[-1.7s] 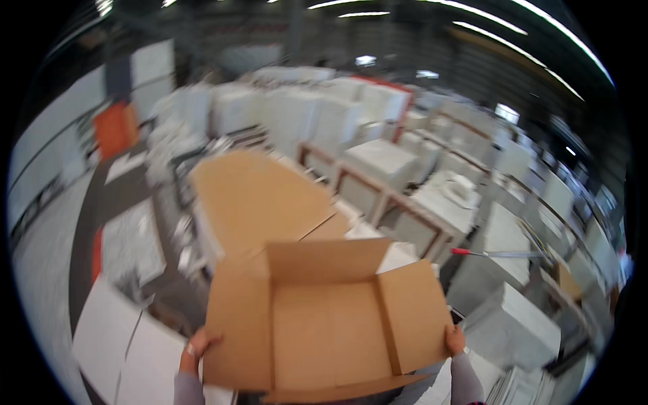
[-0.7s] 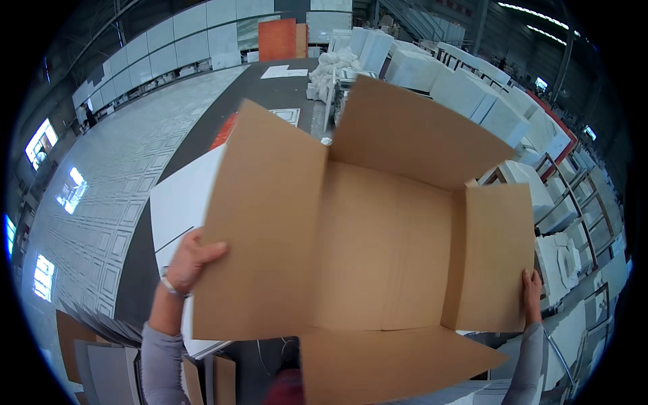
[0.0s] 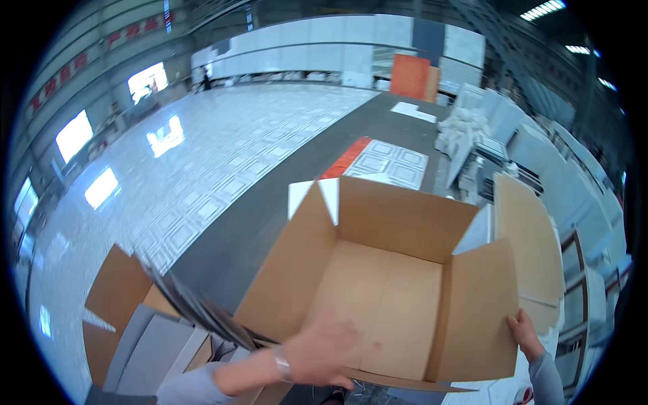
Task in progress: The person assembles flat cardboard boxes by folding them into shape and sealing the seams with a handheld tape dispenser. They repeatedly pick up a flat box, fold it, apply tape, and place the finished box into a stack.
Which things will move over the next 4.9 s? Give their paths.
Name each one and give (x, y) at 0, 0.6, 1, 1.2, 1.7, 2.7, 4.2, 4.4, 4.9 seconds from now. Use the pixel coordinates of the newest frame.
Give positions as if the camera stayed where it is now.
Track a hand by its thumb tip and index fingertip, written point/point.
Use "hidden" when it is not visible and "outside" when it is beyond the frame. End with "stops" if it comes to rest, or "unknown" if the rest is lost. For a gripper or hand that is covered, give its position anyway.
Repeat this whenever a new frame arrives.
open cardboard box, brown inside and white outside: (383, 299) (357, 306) (369, 304) (369, 303) (372, 308) (363, 311) (403, 289) (401, 284) (395, 284)
open cardboard box, brown inside and white outside: (137, 324) (137, 324) (137, 324) (137, 324) (137, 324) (137, 324) (141, 332) (144, 343) (124, 328)
left hand: (346, 376)/(364, 340) (346, 391)/(345, 389) (333, 400)/(334, 396) (333, 400)/(338, 391) (343, 390)/(348, 379) outside (151, 388)/(149, 386) outside/(165, 393) (280, 343)/(274, 333)
right hand: (508, 318)/(509, 311) (406, 264)/(389, 238) (402, 197)/(406, 172) (397, 188)/(403, 171) (388, 230)/(394, 222) (359, 311)/(357, 299) (460, 333)/(458, 333) (461, 329)/(455, 328) (465, 338)/(461, 335)

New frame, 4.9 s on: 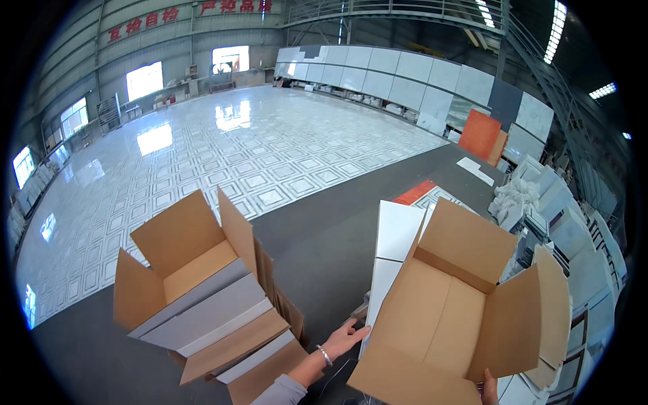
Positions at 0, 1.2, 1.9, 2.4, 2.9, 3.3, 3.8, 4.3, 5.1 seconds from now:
open cardboard box, brown inside and white outside: (446, 314) (262, 180) (202, 263) (198, 278) (191, 274) (200, 250) stops
foldable white cardboard box with brown inside: (395, 248) (395, 248) (395, 248) (395, 248) (395, 248) (395, 248) (395, 248) (439, 299) (483, 296)
left hand: (369, 328)/(354, 321) (90, 182)/(114, 187) (123, 300)/(132, 303) (132, 325)/(138, 325) (141, 321)/(145, 326) (141, 295)/(132, 281) (277, 347)/(274, 332) (359, 331)/(344, 332) (473, 342)/(475, 322)
right hand: (492, 369)/(487, 369) (431, 206)/(410, 199) (254, 235)/(259, 246) (272, 279)/(267, 281) (308, 351)/(304, 354) (368, 403)/(364, 404) (392, 403)/(388, 402) (472, 350)/(481, 347) (491, 334)/(501, 320)

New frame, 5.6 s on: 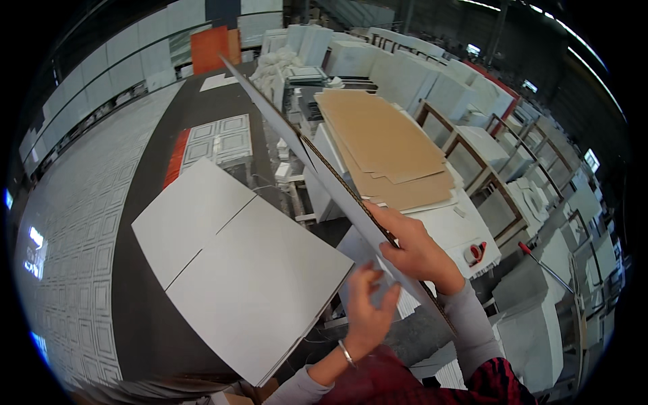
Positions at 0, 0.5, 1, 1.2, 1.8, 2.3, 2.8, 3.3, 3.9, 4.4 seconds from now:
foldable white cardboard box with brown inside: (339, 202) (416, 219) (451, 233) (470, 241) (533, 236) (490, 257) (468, 258) (476, 251) (459, 265) (459, 283)
left hand: (393, 286)/(373, 268) (415, 275)/(381, 233) (417, 242)/(403, 209) (413, 243)/(412, 229) (450, 254)/(414, 250) (415, 251)/(432, 227) (424, 294)/(434, 281) (426, 257)/(421, 258) (409, 225)/(409, 222) (407, 244)/(411, 237)
right hand: (387, 246)/(369, 204) (415, 346)/(414, 304) (454, 303)/(456, 269) (480, 301)/(477, 264) (545, 270)/(545, 251) (480, 273)/(484, 267) (439, 265)/(443, 257) (422, 247)/(423, 248) (497, 207)/(505, 202) (466, 256)/(470, 262)

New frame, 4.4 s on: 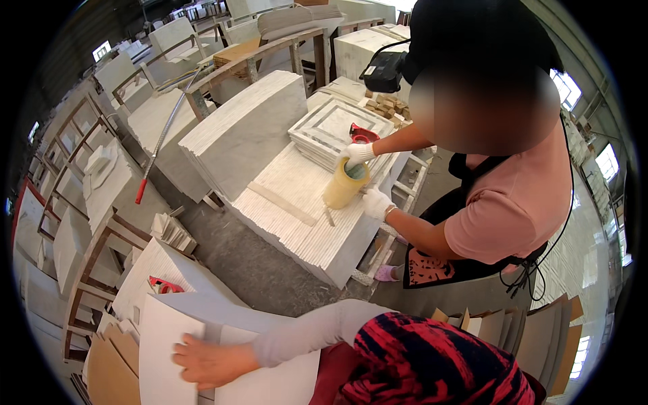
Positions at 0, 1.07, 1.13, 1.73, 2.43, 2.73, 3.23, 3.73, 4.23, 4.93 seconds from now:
foldable white cardboard box with brown inside: (218, 349) (226, 383) (226, 386) (215, 380) (203, 389) outside outside outside outside outside
red handheld tape dispenser: (165, 287) (165, 287) (165, 287) (165, 287) (151, 278) (137, 334) (134, 332) (141, 368) (199, 393) outside
left hand: outside (160, 367)/(144, 371) (159, 373)/(145, 379) (174, 401)/outside (174, 400)/(153, 404) (166, 393)/(150, 400) outside outside outside outside
right hand: (195, 385)/(196, 373) (218, 325)/(212, 309) (214, 330)/(208, 316) (179, 310)/(176, 299) (153, 286)/(146, 288) (142, 341)/(142, 342) (139, 336)/(139, 334) (145, 361)/(126, 361) (205, 380)/(180, 391) (215, 404)/outside

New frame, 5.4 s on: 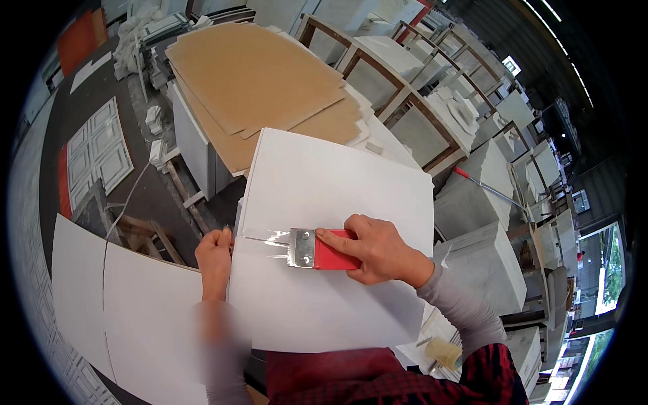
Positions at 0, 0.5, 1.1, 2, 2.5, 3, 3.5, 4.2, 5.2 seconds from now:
foldable white cardboard box with brown inside: (332, 243) (338, 246) (368, 240) (377, 256) (395, 257) (392, 259) (405, 255) (369, 242) (394, 242)
red handheld tape dispenser: (320, 249) (318, 248) (298, 269) (448, 271) (421, 267) (471, 270) (425, 264) (404, 269) (410, 235)
left hand: (226, 228)/(229, 243) (263, 172)/(257, 155) (427, 237)/(442, 229) (411, 246)/(408, 242) (409, 255)/(411, 243) (411, 249)/(411, 241) (416, 257)/(422, 242) (410, 268)/(414, 250) (403, 294)/(401, 278)
right hand: (350, 263)/(320, 233) (347, 264)/(320, 232) (324, 277)/(318, 261) (463, 281)/(456, 261) (429, 275)/(428, 257) (483, 278)/(480, 262) (430, 273)/(433, 254) (408, 281)/(412, 258) (411, 244)/(414, 230)

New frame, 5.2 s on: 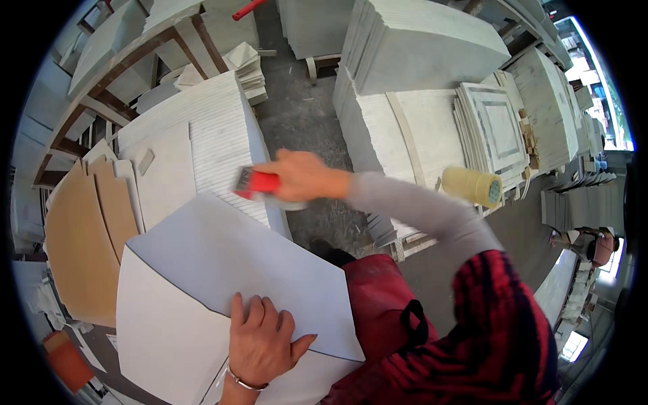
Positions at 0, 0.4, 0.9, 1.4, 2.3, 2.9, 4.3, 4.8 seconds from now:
foldable white cardboard box with brown inside: (228, 309) (225, 318) (223, 325) (224, 328) (193, 338) (208, 287) (225, 339) (232, 344)
red handheld tape dispenser: (263, 184) (215, 177) (219, 178) (219, 178) hidden hidden hidden hidden
left hand: (303, 333)/(282, 318) (312, 325)/(300, 309) (178, 387)/(153, 388) (188, 396)/(192, 380) (206, 390)/(179, 379) (213, 393)/(203, 379) (309, 388)/(300, 387) (134, 342)/(121, 339)
right hand: (276, 193)/(258, 173) (215, 177)/(215, 165) (223, 302)/(200, 270) (249, 251)/(242, 230) (249, 286)/(229, 241) (326, 146)/(327, 131) (330, 291)/(329, 267) (360, 315)/(343, 277)

